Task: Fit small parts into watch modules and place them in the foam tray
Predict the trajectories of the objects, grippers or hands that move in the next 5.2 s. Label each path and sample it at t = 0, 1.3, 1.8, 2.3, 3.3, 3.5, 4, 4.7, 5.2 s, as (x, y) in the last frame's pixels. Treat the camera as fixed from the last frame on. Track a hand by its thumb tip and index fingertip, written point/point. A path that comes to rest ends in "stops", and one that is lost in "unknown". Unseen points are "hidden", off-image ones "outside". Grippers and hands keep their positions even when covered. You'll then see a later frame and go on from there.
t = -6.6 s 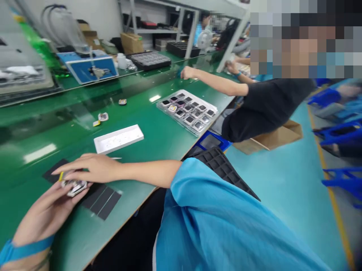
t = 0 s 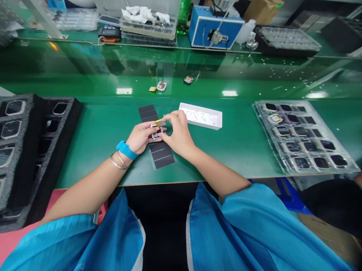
white watch module with yellow battery: (158, 132) (156, 127) outside outside hidden hidden hidden hidden hidden
white watch module with yellow battery: (162, 87) (162, 87) (162, 87) (161, 95) (157, 119) (153, 120) (151, 121) (147, 120) (158, 125)
left hand: (161, 128)/(163, 124) (164, 128)/(165, 120) outside/(2, 116) outside (160, 125)/(159, 108) (158, 125)/(155, 108) (159, 130)/(154, 111) (160, 127)/(153, 110) (159, 130)/(157, 115)
right hand: (161, 133)/(161, 122) (157, 134)/(157, 117) (135, 102)/(138, 96) unknown

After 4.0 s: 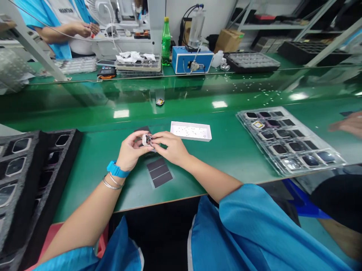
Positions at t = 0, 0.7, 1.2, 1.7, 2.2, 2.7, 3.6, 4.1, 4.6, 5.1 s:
white watch module with yellow battery: (147, 140) (148, 139) (152, 144) (152, 145) (144, 141) (149, 142) (155, 151) (136, 139) (140, 139) (142, 140)
left hand: (154, 149)/(147, 133) (154, 147)/(147, 132) (153, 150)/(151, 136) (154, 151)/(151, 136) (149, 143)/(146, 133) (153, 140)/(153, 136) (157, 149)/(157, 144) (137, 136)/(140, 131) (141, 135)/(144, 131) (144, 134)/(145, 132)
right hand: (152, 144)/(149, 145) (157, 138)/(154, 141) (163, 138)/(160, 138) (159, 142)/(156, 144) (148, 149)/(148, 140) (155, 138)/(155, 129) (154, 141)/(147, 137) (157, 131)/(155, 132) (152, 142)/(152, 143) (151, 141)/(154, 142)

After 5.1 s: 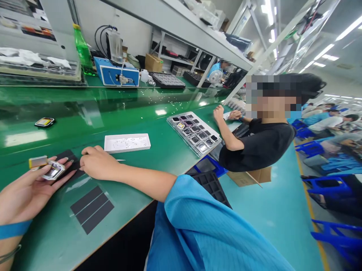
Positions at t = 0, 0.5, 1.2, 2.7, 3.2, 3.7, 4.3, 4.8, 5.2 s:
white watch module with yellow battery: (54, 171) (60, 169) (67, 177) (77, 179) (87, 167) (70, 181) (76, 170) (80, 175) (79, 176)
left hand: (58, 161)/(60, 159) (61, 162)/(63, 158) (75, 168)/(77, 164) (87, 173)/(88, 167) (84, 158)/(90, 160) (76, 185)/(84, 172) (85, 172)/(84, 169) (101, 182)/(94, 171) (99, 185)/(92, 173)
right hand: (79, 167)/(84, 167) (79, 164)/(81, 164) (74, 175)/(84, 171) (72, 178)/(74, 179) unknown

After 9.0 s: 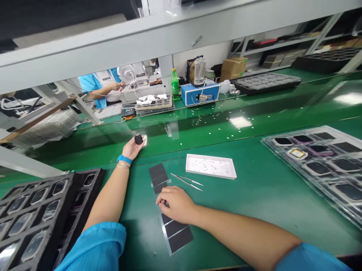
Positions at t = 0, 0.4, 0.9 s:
left hand: (134, 137)/(138, 135) (135, 139)/(139, 137) (141, 141)/(139, 138)

